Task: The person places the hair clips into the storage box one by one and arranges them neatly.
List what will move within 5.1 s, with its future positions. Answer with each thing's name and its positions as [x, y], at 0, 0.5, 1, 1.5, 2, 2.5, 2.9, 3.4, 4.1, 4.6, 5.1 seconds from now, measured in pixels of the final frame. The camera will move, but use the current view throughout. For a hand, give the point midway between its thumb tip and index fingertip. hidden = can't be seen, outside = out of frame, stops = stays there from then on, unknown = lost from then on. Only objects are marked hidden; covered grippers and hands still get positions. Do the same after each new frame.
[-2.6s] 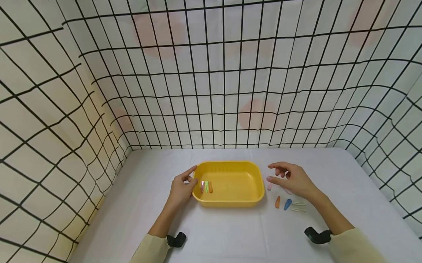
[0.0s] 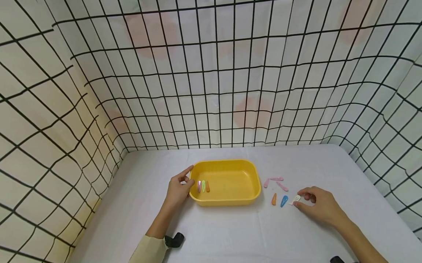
white snap hair clip: [295, 199] [297, 194] [298, 192] [297, 192] [297, 192] [292, 186] [283, 177] [259, 171] [233, 172] [221, 175] [212, 181]
right hand: [298, 199] [302, 192] [299, 193] [298, 193] [297, 194] [292, 187] [284, 178] [261, 173] [235, 174] [223, 177] [214, 181]

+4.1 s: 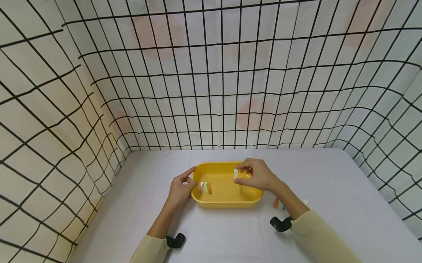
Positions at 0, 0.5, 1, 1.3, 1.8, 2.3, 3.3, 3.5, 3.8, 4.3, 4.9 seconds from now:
white snap hair clip: [236, 174] [223, 176] [215, 182] [213, 183] [213, 187] stops
right hand: [238, 176] [225, 179] [217, 183] [215, 184] [216, 188] [216, 188] [234, 180] [242, 178] [257, 177] [281, 184] [303, 199]

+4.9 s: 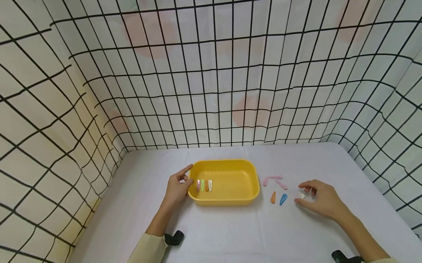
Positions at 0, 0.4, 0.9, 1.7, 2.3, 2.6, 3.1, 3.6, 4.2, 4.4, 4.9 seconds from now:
white snap hair clip: [301, 197] [301, 197] [299, 198] [299, 199] [299, 192] [295, 183] [283, 176] [264, 172] [242, 171] [234, 172] [223, 176]
right hand: [299, 194] [303, 199] [300, 200] [300, 201] [300, 195] [296, 186] [284, 178] [267, 174] [244, 174] [236, 175] [225, 178]

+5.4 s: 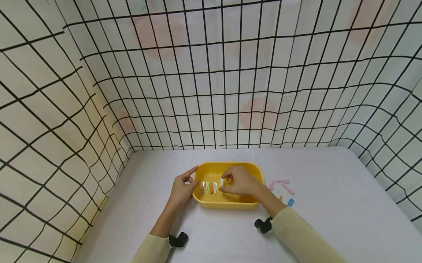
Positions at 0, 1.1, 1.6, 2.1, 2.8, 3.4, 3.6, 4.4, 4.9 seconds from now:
right hand: [224, 184] [221, 189] [221, 189] [224, 182] [243, 177] [273, 180] [282, 185] [298, 188] [294, 188]

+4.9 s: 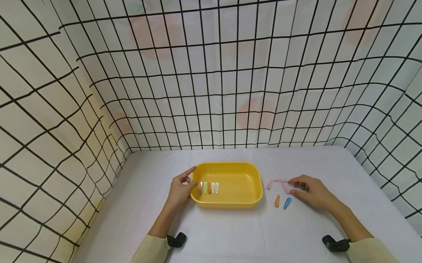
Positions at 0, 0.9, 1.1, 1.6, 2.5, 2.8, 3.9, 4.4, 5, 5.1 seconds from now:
pink snap hair clip: [286, 188] [286, 190] [287, 191] [287, 191] [287, 192] [289, 192] [284, 181] [265, 173] [239, 174] [235, 174]
right hand: [292, 187] [287, 190] [289, 193] [288, 190] [289, 192] [291, 192] [286, 181] [267, 174] [243, 175] [238, 176]

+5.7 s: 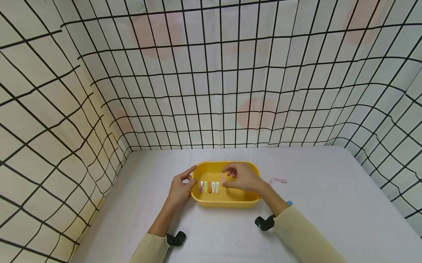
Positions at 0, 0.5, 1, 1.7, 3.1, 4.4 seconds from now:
pink snap hair clip: [224, 178] [221, 182] [222, 187] stops
right hand: [226, 179] [224, 183] [225, 187] [224, 189] [253, 174] [284, 197]

